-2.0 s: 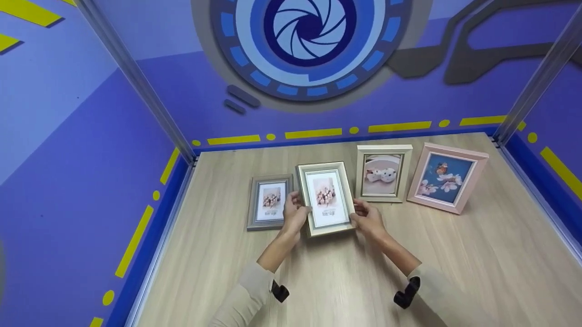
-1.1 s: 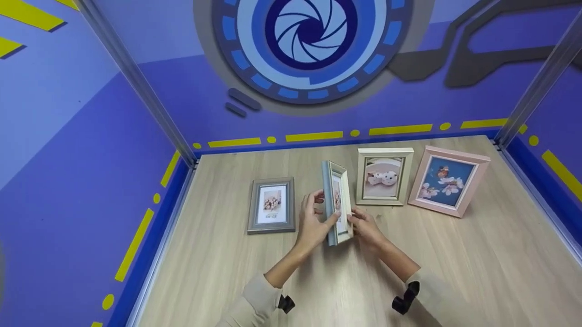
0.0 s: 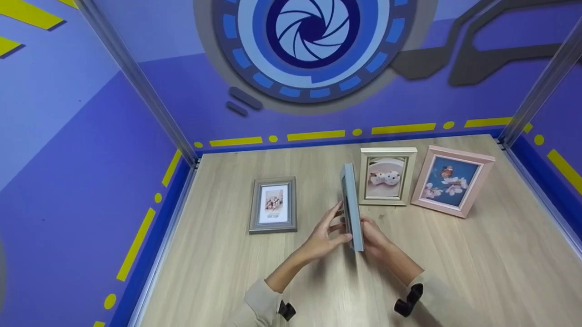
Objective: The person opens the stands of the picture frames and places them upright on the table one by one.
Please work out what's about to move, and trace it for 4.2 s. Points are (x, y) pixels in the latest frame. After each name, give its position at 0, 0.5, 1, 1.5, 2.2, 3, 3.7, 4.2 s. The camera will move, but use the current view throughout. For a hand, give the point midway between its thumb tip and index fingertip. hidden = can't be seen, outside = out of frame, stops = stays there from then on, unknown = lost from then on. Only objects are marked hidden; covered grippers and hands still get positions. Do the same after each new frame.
gold picture frame: (351, 207) (354, 208) (354, 208) (354, 211) (346, 208) (332, 206) (326, 190) (327, 181)
left hand: (349, 220) (353, 227) (345, 225) (339, 226) (336, 214) (317, 213) (306, 197) (306, 188)
right hand: (351, 223) (351, 227) (353, 225) (354, 222) (357, 218) (358, 212) (355, 198) (352, 193)

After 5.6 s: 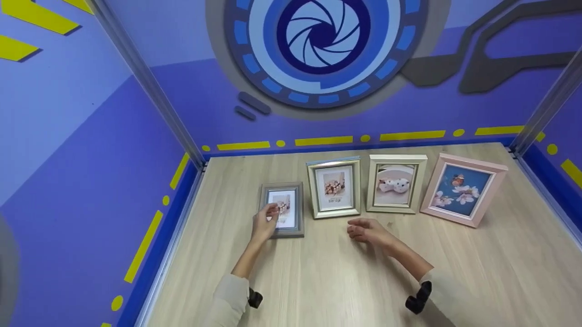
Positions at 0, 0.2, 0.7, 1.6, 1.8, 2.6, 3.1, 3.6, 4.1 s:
silver-gray picture frame: (282, 209) (282, 209) (280, 210) (280, 212) (280, 213) (272, 211) (280, 191) (318, 186) (349, 194)
left hand: (281, 213) (270, 217) (263, 222) (265, 227) (264, 230) (260, 233) (267, 217) (299, 210) (328, 217)
right hand: (352, 229) (334, 232) (305, 235) (307, 231) (306, 229) (303, 220) (315, 206) (350, 199) (379, 199)

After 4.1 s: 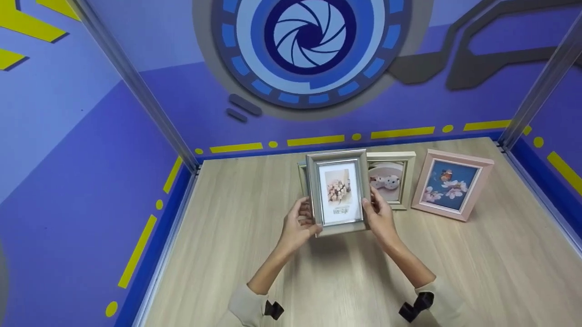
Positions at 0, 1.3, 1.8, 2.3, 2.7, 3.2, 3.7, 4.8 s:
silver-gray picture frame: (339, 192) (356, 196) (354, 198) (367, 198) (367, 198) (367, 201) (348, 209) (325, 212)
left hand: (319, 215) (357, 222) (357, 227) (341, 220) (338, 219) (339, 222) (336, 219) (306, 224)
right hand: (369, 197) (353, 208) (355, 205) (368, 210) (365, 203) (363, 208) (368, 210) (356, 211)

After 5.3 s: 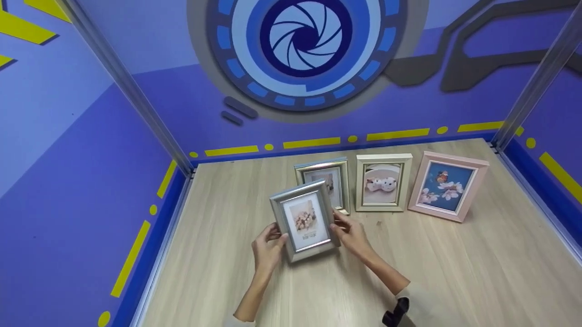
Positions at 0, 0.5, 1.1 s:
silver-gray picture frame: (305, 222) (280, 220) (267, 210)
left hand: (287, 232) (262, 232) (251, 223)
right hand: (335, 220) (310, 221) (296, 212)

